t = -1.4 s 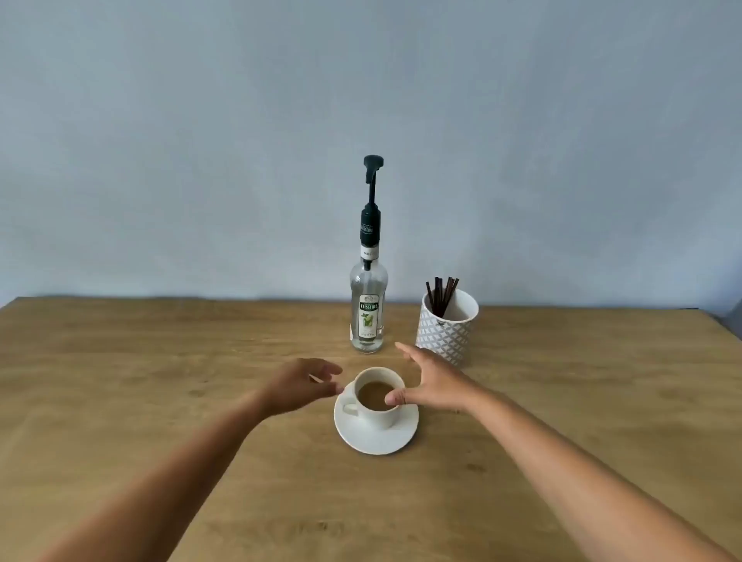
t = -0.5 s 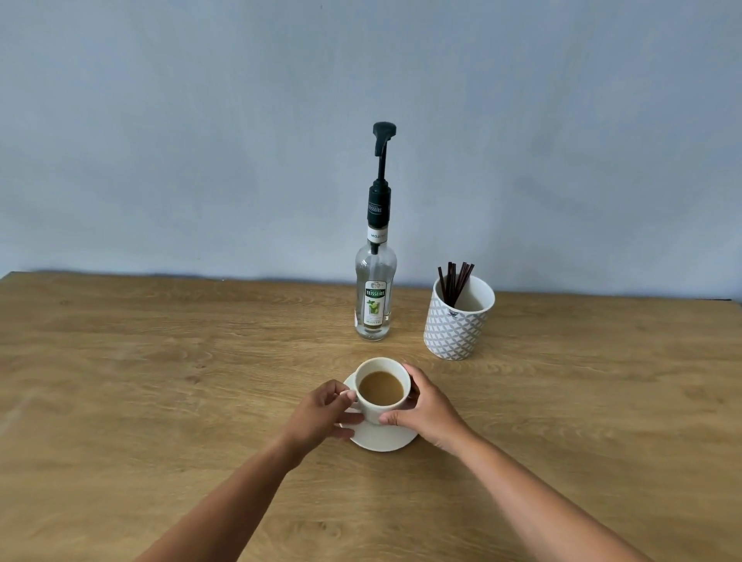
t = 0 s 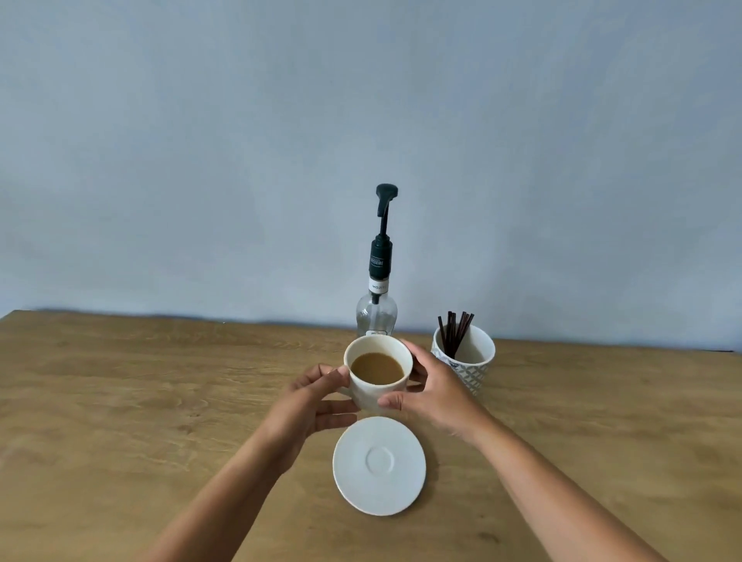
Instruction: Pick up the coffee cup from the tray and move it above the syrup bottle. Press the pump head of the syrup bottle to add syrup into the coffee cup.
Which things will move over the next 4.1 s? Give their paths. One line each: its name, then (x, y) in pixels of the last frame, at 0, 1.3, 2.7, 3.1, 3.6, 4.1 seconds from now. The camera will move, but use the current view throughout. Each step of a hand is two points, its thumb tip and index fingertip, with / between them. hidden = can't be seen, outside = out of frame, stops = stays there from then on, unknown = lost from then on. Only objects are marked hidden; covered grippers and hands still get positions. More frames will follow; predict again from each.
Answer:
white coffee cup: (377, 372) (375, 258) (368, 250) (372, 251) stops
dark green syrup pump head: (386, 193) (386, 194) (384, 203) (387, 209) (386, 204) (386, 213)
left hand: (348, 374)/(347, 383) (347, 248)/(349, 264) (339, 236)/(344, 253) (344, 237)/(348, 255) stops
right hand: (375, 405)/(387, 344) (344, 146)/(365, 183) (334, 192)/(349, 197) (342, 197)/(353, 200) (338, 192)/(349, 195) (341, 196)/(353, 201)

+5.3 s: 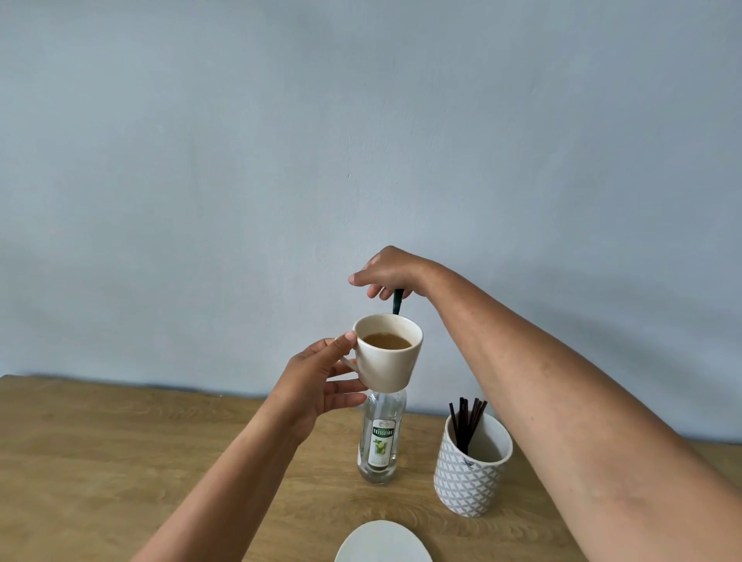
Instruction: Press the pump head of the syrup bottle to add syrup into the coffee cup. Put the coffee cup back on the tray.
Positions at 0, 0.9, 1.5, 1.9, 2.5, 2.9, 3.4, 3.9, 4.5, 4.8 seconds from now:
white coffee cup: (387, 352) (390, 352) (388, 347) (389, 348) (385, 363) (375, 430) (376, 512) (386, 561) stops
left hand: (356, 334)/(359, 351) (360, 332)/(361, 349) (358, 328)/(359, 346) (359, 330)/(360, 348) (353, 346)/(353, 364) (341, 414)/(342, 432) (346, 511)/(340, 531) (351, 558)/outside outside outside
right hand: (347, 277)/(361, 281) (350, 282)/(364, 285) (354, 283)/(366, 288) (353, 282)/(365, 286) (387, 248)/(387, 271) (432, 389)/(417, 380) (401, 556)/(397, 497) outside/(413, 532) outside/(413, 535) (442, 512)/(438, 477)

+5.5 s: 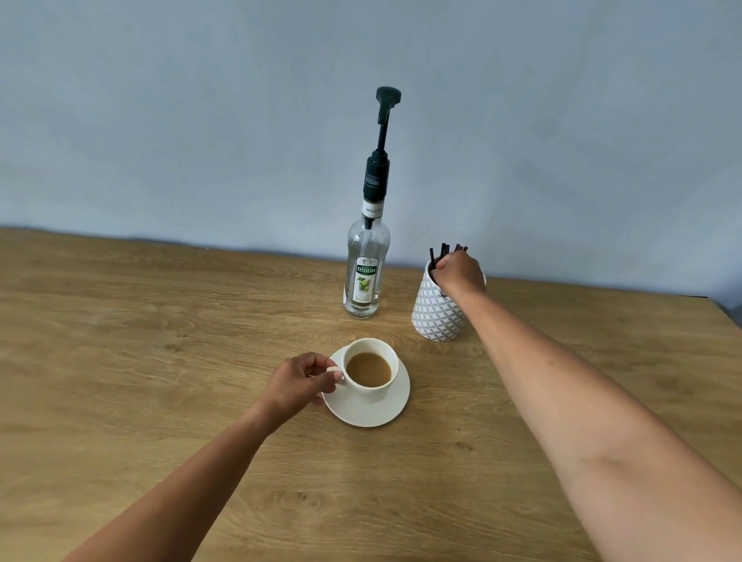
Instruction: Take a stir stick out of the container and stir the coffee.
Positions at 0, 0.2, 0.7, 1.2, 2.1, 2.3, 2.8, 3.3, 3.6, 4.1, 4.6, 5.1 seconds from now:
dark brown stir stick: hidden hidden (461, 242) (405, 324) (393, 358) (377, 363) (380, 362) (382, 362) (387, 353) (378, 355) (378, 359) (378, 361)
right hand: (437, 267)/(434, 271) (437, 268)/(431, 272) (463, 239)/(459, 242) (418, 306)/(412, 308) (392, 357)/(385, 357) (375, 363)/(368, 359) (379, 361)/(370, 358) (380, 361)/(371, 358) (386, 354)/(375, 351) (377, 357)/(367, 354) (379, 361)/(367, 359) (380, 365)/(367, 363)

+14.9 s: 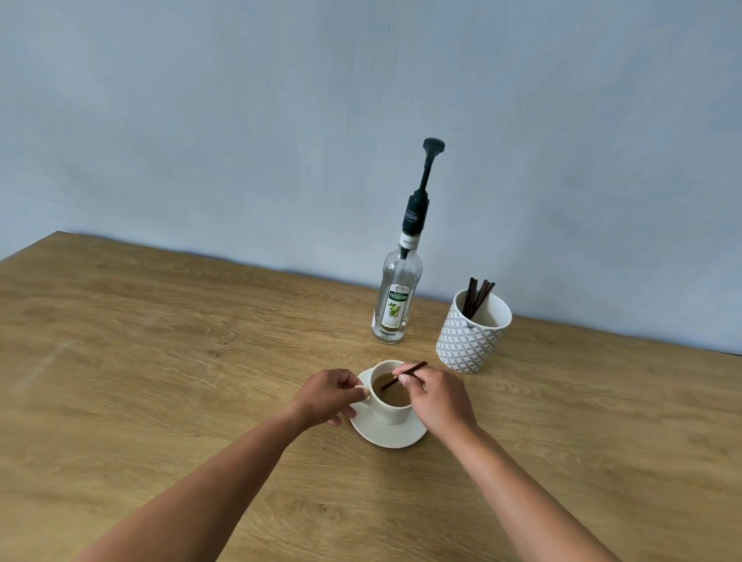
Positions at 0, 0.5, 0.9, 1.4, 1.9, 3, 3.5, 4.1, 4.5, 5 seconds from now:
dark brown stir stick: (403, 375) (406, 380) (419, 376) (412, 373) (403, 376) (401, 383) (408, 381) (404, 383) (412, 384) (414, 390)
left hand: (364, 391)/(360, 395) (364, 392)/(360, 395) (365, 392)/(361, 395) (365, 392)/(361, 394) (366, 392)/(361, 395) (365, 392)/(361, 395) (365, 392)/(361, 395) (366, 393)/(361, 395) (358, 386)/(356, 386) (334, 412)/(329, 385)
right hand: (404, 376)/(392, 372) (405, 380)/(393, 379) (419, 374)/(408, 374) (413, 372)/(402, 368) (400, 374)/(392, 370) (397, 380)/(390, 378) (405, 379)/(397, 377) (400, 381)/(393, 378) (409, 384)/(399, 382) (412, 390)/(402, 385)

